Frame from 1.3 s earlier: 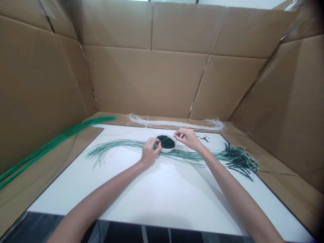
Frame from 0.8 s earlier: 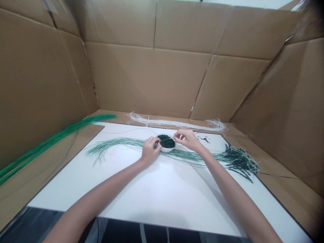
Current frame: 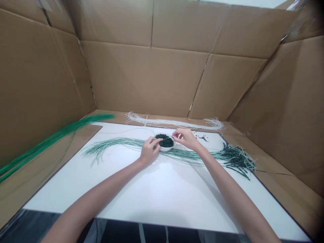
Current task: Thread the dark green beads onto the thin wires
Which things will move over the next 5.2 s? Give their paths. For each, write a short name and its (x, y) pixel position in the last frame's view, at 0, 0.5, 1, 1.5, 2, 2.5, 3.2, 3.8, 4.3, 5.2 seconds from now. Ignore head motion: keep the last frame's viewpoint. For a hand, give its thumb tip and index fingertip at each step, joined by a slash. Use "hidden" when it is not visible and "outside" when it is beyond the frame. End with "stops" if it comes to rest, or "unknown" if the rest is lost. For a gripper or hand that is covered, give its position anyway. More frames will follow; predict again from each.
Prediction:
thin green wire with dark green beads: (166, 139) (166, 139) (166, 139) (163, 141) (159, 134) (161, 140) (164, 140) stops
left hand: (158, 144)/(162, 140) (159, 145)/(163, 142) (158, 144)/(162, 141) (161, 145)/(164, 142) (158, 134)/(160, 135) (158, 141)/(160, 142) (161, 143)/(163, 142) stops
right hand: (175, 137)/(173, 139) (175, 137)/(173, 139) (174, 138)/(172, 140) (166, 143)/(165, 144) (165, 147)/(162, 145) (164, 141)/(161, 142) (168, 139)/(165, 140) (167, 140)/(165, 141) stops

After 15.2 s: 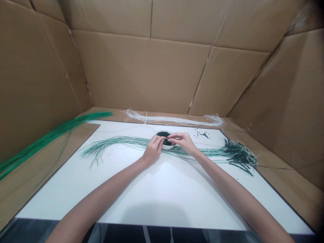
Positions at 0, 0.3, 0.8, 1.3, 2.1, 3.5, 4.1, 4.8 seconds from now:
left hand: (162, 142)/(166, 139) (162, 142)/(166, 139) (163, 142)/(167, 139) (164, 143)/(166, 140) (161, 142)/(161, 135) (160, 141)/(161, 139) stops
right hand: (169, 141)/(168, 139) (170, 140)/(168, 138) (169, 141)/(167, 140) (168, 140)/(167, 141) (174, 135)/(173, 136) (178, 132)/(177, 134) (177, 133)/(177, 134) (176, 134)/(175, 136)

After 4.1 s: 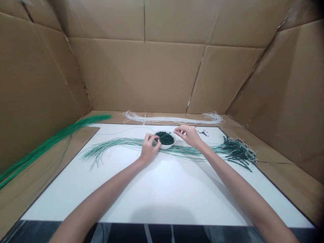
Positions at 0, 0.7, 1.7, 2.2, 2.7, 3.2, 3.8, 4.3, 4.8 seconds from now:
right hand: (175, 132)/(175, 134) (174, 133)/(173, 135) (173, 134)/(173, 135) (170, 139)/(168, 125) (166, 140)/(164, 139) (167, 140)/(166, 140) (170, 140)/(165, 136) (171, 138)/(166, 135) (171, 139)/(167, 130)

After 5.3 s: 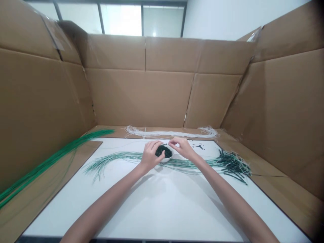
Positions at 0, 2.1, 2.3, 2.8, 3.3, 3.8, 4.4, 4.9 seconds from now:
thin green wire with dark green beads: (165, 144) (159, 128) (158, 129) (161, 134) (161, 134) (162, 132) (162, 133) (166, 132)
left hand: (164, 152)/(164, 144) (162, 128)/(162, 128) (161, 128)/(162, 129) (164, 132)/(164, 132) (163, 133)/(163, 133) (163, 132)/(163, 133) (162, 132)/(163, 135) (165, 130)/(167, 131)
right hand: (169, 144)/(168, 145) (167, 117)/(164, 118) (166, 120)/(164, 123) (165, 125)/(164, 127) (164, 125)/(163, 127) (163, 129)/(162, 129) (165, 134)/(161, 132) (169, 133)/(165, 130)

